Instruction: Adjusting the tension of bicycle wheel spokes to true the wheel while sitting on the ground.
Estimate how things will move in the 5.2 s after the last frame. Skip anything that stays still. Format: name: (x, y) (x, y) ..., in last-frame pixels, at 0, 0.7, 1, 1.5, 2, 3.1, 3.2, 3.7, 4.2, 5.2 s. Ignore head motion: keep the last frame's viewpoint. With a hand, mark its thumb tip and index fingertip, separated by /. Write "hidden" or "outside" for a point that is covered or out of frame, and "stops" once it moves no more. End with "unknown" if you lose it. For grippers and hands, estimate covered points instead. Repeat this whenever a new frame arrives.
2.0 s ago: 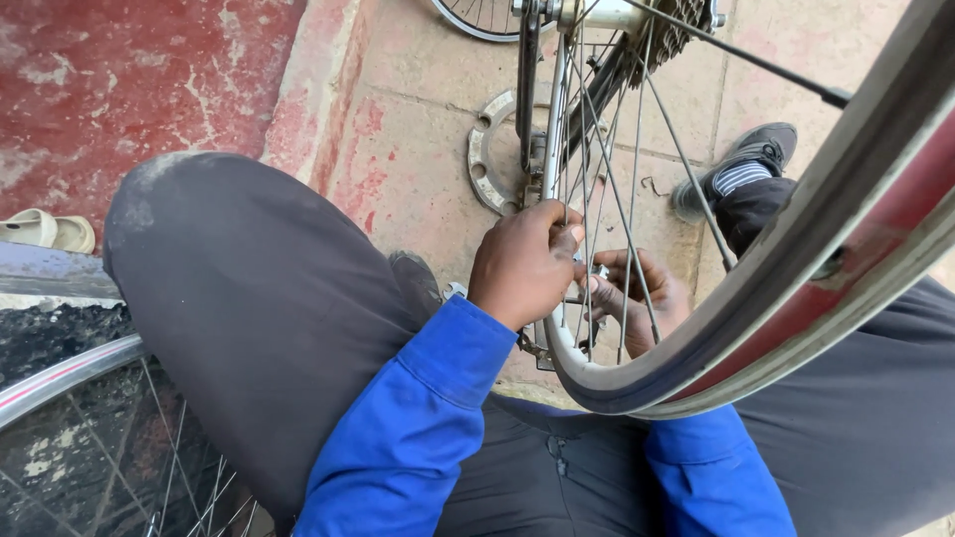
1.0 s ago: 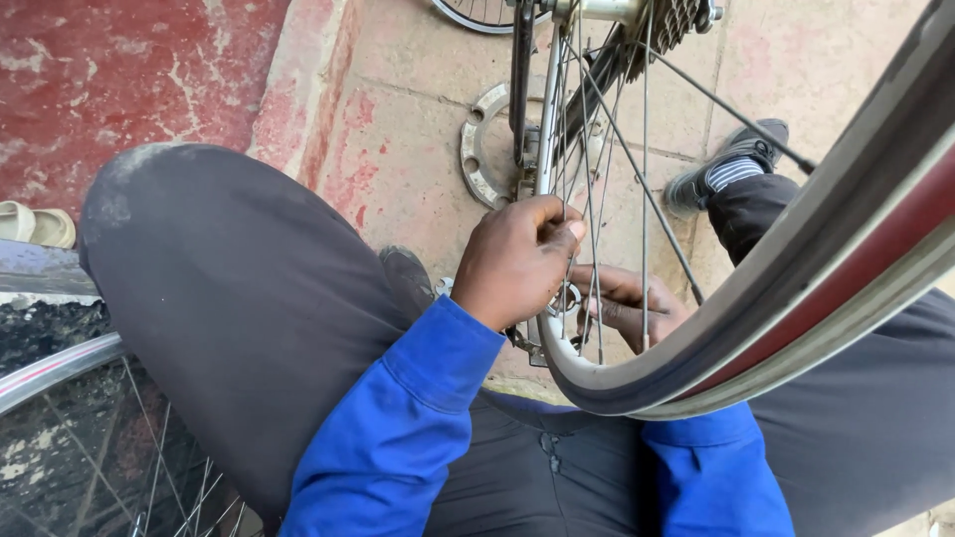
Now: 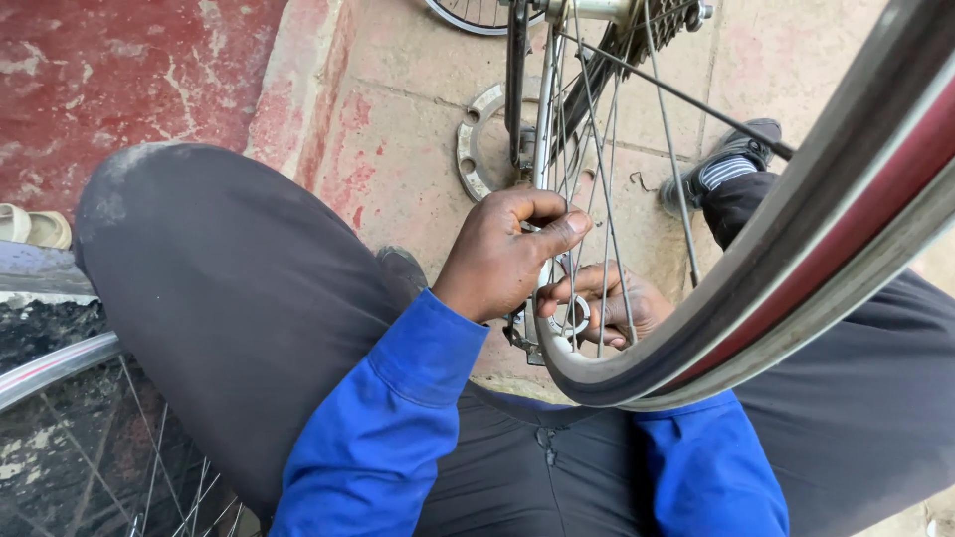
small round metal spoke wrench: (569, 315) (573, 320) (576, 319) (573, 318) (568, 314) (562, 305) (560, 304) (564, 308) (564, 307) (559, 298)
left hand: (576, 216)/(575, 241) (586, 214)/(576, 244) (595, 219)/(582, 246) (584, 226)/(577, 248) (580, 226)/(571, 248) (569, 203)/(542, 205) (571, 201)/(536, 196) (576, 202)/(551, 191) (577, 202)/(554, 191) (540, 220)/(549, 215)
right hand: (594, 318)/(561, 295) (601, 321)/(566, 296) (603, 320)/(565, 300) (589, 321)/(566, 298) (568, 318)/(563, 286) (576, 314)/(562, 287) (571, 312)/(555, 288) (576, 313)/(565, 295) (568, 313)/(561, 287) (557, 315)/(557, 282)

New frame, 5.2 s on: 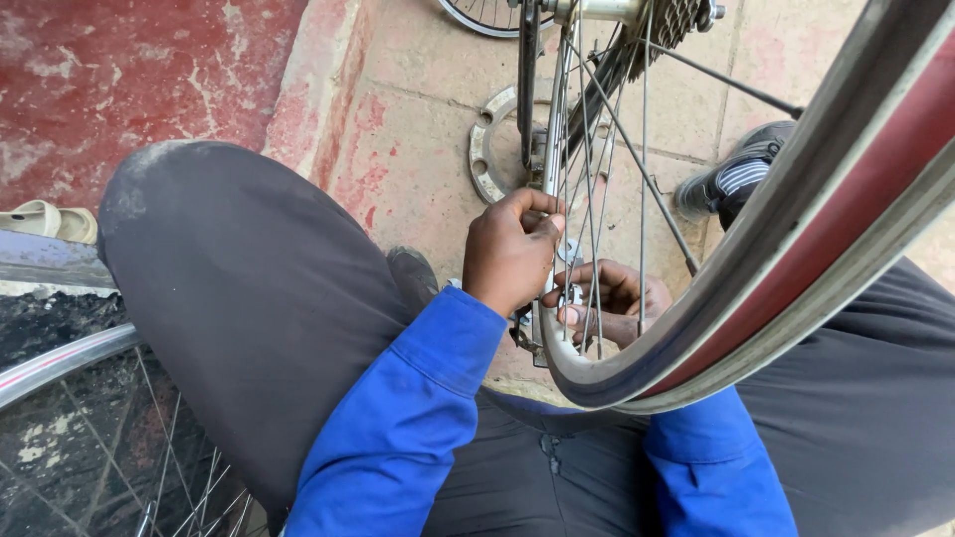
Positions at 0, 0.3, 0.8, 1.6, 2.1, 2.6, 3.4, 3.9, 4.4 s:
bicycle wheel with silver rim and red rim tape: (709, 203) (710, 204) (696, 190) (687, 174) (667, 170) (697, 188) (690, 194) (695, 203) (692, 206)
small round metal spoke wrench: (569, 298) (607, 267) (627, 249) (585, 269) (572, 286) (562, 289) (557, 296) stops
left hand: (550, 220)/(559, 216) (553, 223)/(560, 218) (570, 206)/(569, 208) (559, 204)/(553, 189) (551, 273)/(558, 253) (547, 266)/(553, 253) (548, 262)/(552, 252) (435, 486)/(442, 501) unknown
right hand: (566, 315)/(566, 283) (603, 265)/(605, 251) (630, 246)/(625, 233) (594, 262)/(589, 243) (589, 290)/(587, 267) (554, 299)/(561, 276) (535, 309)/(558, 303) (536, 315)/(566, 307) (529, 308)/(552, 291)

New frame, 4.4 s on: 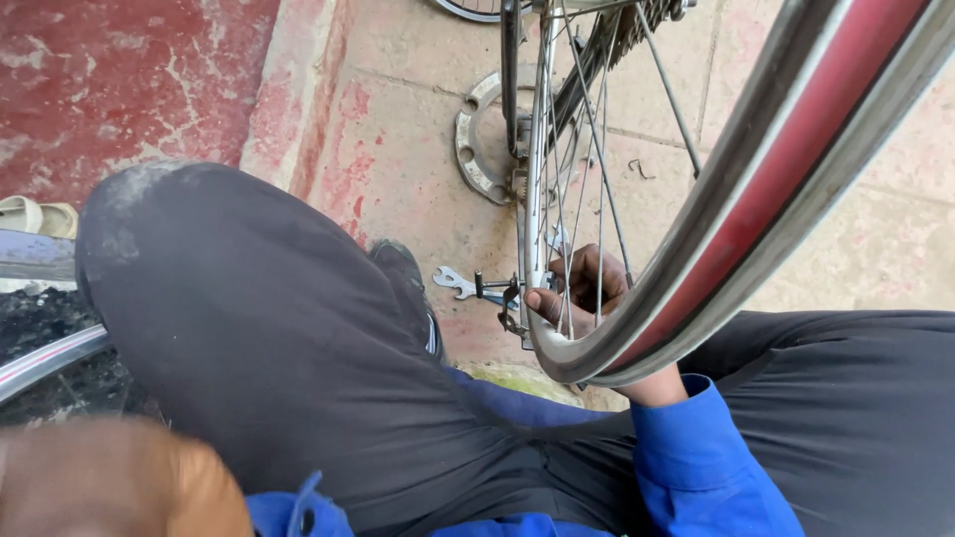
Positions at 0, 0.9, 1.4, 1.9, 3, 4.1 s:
right hand: (525, 294)/(548, 276) (535, 290)/(564, 285) (531, 285)/(559, 284) (531, 286)/(563, 309) (556, 277)/(555, 271) (543, 288)/(544, 276)

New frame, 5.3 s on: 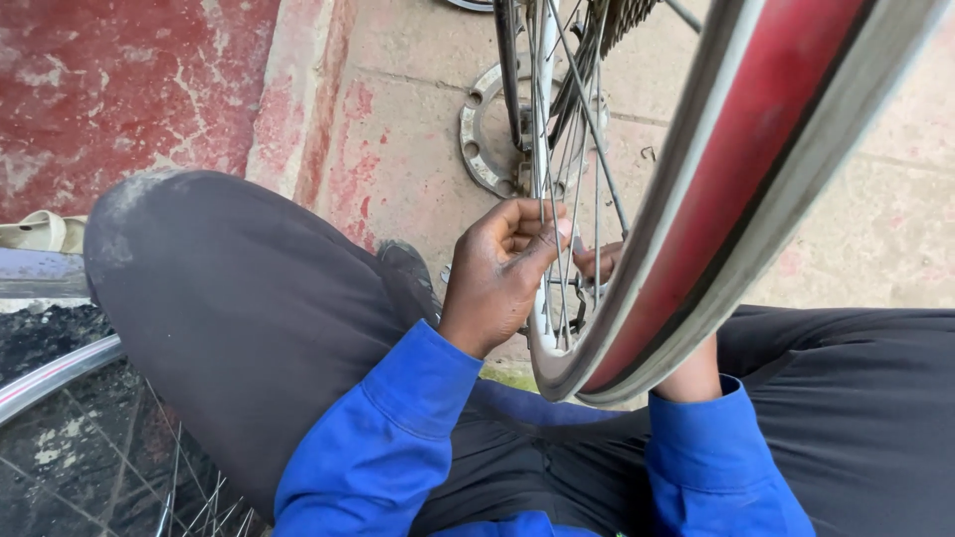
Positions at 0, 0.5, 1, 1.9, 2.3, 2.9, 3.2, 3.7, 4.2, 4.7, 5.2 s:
bicycle wheel with silver rim and red rim tape: (668, 191) (663, 193) (671, 205) (666, 215) (671, 216) (678, 221) (678, 221) (678, 221) (678, 221) (669, 218) (634, 194)
small round metal spoke wrench: (583, 286) (595, 276) (607, 278) (609, 279) (614, 275) (641, 286) hidden hidden hidden (585, 317) (676, 283)
left hand: (568, 228)/(561, 216) (512, 199)/(544, 204) (510, 190)/(509, 187) (493, 197)/(515, 207) (493, 196)/(515, 207) (500, 286)/(497, 282) (492, 294)/(486, 284) (482, 289)/(472, 274) (478, 284)/(475, 275) (471, 275)/(473, 269) (416, 193)/(428, 182)
right hand: (592, 266)/(611, 259) (603, 271)/(612, 257) (601, 264)/(614, 253) (606, 274)/(611, 257) (614, 264)/(617, 251) (662, 260)/(620, 252) (603, 293)/(600, 285) (613, 298)/(604, 290) (584, 299)/(573, 295) (544, 318)/(530, 320) (671, 304)/(648, 263)

